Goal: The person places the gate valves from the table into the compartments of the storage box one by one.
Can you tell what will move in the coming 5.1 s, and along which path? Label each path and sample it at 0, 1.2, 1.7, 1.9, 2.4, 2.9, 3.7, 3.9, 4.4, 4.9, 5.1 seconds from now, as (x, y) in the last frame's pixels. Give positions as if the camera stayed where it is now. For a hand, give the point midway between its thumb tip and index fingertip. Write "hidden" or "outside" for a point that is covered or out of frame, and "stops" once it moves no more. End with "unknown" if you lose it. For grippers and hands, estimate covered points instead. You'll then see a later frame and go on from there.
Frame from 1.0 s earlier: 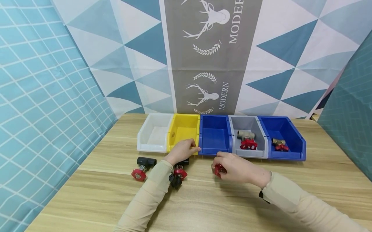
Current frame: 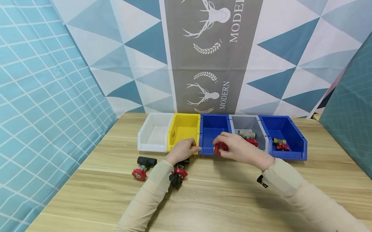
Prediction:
brass gate valve with red handwheel: (220, 149) (216, 141) (215, 141) (215, 141) (215, 141) (214, 141) (213, 141) (213, 142) (212, 143) hidden hidden
right hand: (214, 149) (209, 141) (209, 142) (209, 142) (208, 140) (208, 140) (208, 141) (208, 143) (207, 144) stops

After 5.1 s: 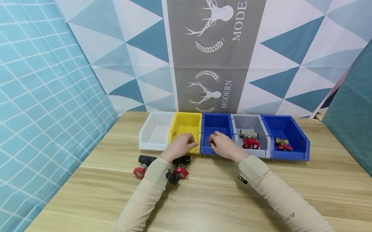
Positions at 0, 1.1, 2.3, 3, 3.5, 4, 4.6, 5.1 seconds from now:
black gate valve with red handwheel: (182, 167) (182, 167) (184, 167) (184, 166) (184, 165) (184, 160) (185, 151) (185, 147)
left hand: (193, 145) (189, 164) (183, 177) (181, 170) (183, 166) (182, 162) (182, 154) (183, 151)
right hand: (206, 144) (200, 137) stops

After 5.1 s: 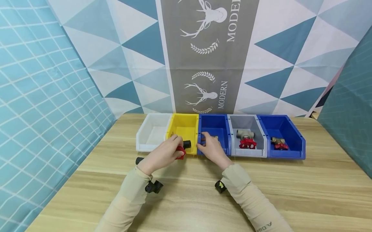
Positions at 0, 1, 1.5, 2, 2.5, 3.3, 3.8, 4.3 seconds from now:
black gate valve with red handwheel: (182, 148) (182, 140) (184, 140) stops
left hand: (179, 152) (181, 141) (182, 138) (182, 135) (183, 135) (183, 137) (183, 140) (184, 143)

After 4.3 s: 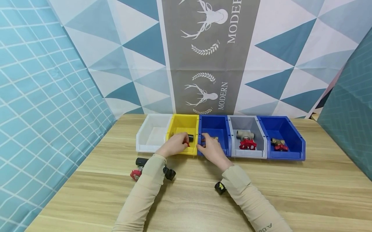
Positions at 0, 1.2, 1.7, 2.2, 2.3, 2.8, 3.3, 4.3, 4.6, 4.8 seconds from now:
left hand: (184, 144) (183, 145) (182, 146) (181, 147) (180, 147) (164, 154) (151, 165) (141, 177) stops

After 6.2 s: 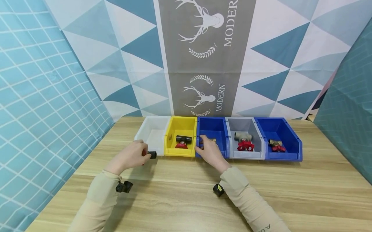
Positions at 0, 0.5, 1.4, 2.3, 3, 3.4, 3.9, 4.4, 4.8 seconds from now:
black gate valve with red handwheel: (148, 155) (149, 150) (151, 141) (155, 137) stops
left hand: (143, 158) (141, 152) (145, 142) (150, 137) (150, 139) (151, 139) (152, 140) (152, 142) (152, 144)

